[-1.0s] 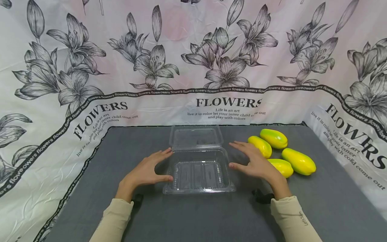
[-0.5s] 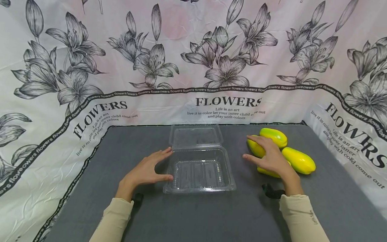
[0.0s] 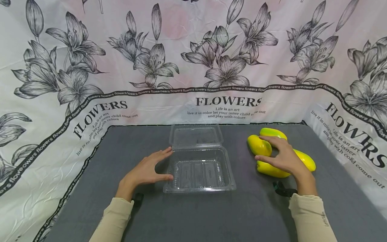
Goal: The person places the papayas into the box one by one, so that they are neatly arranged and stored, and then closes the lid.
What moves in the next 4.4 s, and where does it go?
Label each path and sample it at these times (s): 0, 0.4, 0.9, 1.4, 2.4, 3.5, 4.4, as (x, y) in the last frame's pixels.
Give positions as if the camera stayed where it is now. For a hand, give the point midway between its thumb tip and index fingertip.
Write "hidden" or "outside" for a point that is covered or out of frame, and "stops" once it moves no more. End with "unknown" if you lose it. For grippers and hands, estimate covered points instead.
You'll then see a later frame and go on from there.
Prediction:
yellow-green papaya: (259, 146) (259, 146) (259, 146) (259, 146) (258, 142) (232, 141) (206, 142)
right hand: (260, 146) (261, 142) (261, 140) (260, 141) (259, 139) (236, 138) (212, 142)

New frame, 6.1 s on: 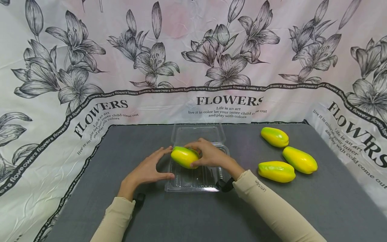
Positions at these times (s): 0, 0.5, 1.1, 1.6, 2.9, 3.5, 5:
yellow-green papaya: (276, 171) (276, 171) (276, 171) (276, 171) (276, 171) (276, 171) (268, 165)
right hand: (190, 156) (191, 156) (192, 156) (201, 152) (245, 151) (269, 158) (264, 160)

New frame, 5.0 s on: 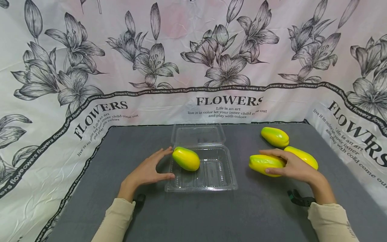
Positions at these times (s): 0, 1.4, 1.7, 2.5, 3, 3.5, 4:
yellow-green papaya: (267, 165) (217, 156) (209, 158) (188, 169) (184, 173) (184, 175) (185, 176)
right hand: (264, 160) (217, 153) (208, 156) (189, 166) (185, 170) (184, 173) (186, 174)

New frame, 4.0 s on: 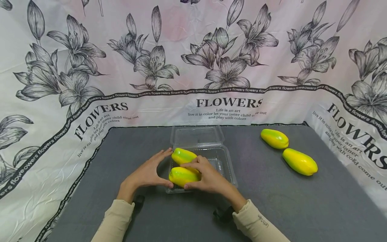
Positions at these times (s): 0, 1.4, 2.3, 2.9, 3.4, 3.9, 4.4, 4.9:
right hand: (186, 175) (186, 174) (200, 161) (209, 153) (220, 148) (248, 141) (281, 144) (297, 150)

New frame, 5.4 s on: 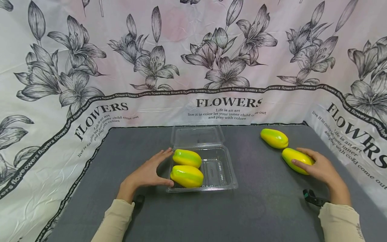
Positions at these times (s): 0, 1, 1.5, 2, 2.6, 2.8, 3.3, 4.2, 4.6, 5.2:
yellow-green papaya: (299, 161) (288, 159) (274, 156) (260, 153) (234, 149) (224, 150) (211, 156) stops
right hand: (296, 154) (287, 152) (273, 151) (259, 149) (236, 146) (227, 148) (214, 154) (215, 156) (215, 155) (222, 153)

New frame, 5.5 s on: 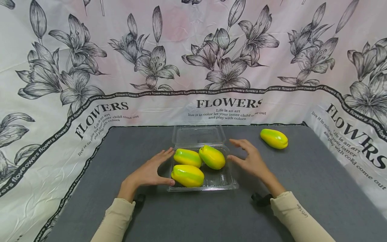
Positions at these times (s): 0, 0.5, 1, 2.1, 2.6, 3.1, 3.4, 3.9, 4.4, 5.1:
yellow-green papaya: (274, 139) (274, 139) (274, 139) (274, 139) (273, 138) (274, 139) (269, 138) (255, 138) (247, 138) (242, 142)
right hand: (231, 149) (248, 144) (268, 138) (278, 132) (275, 131) (274, 132) (271, 132) (257, 133) (250, 134) (245, 137)

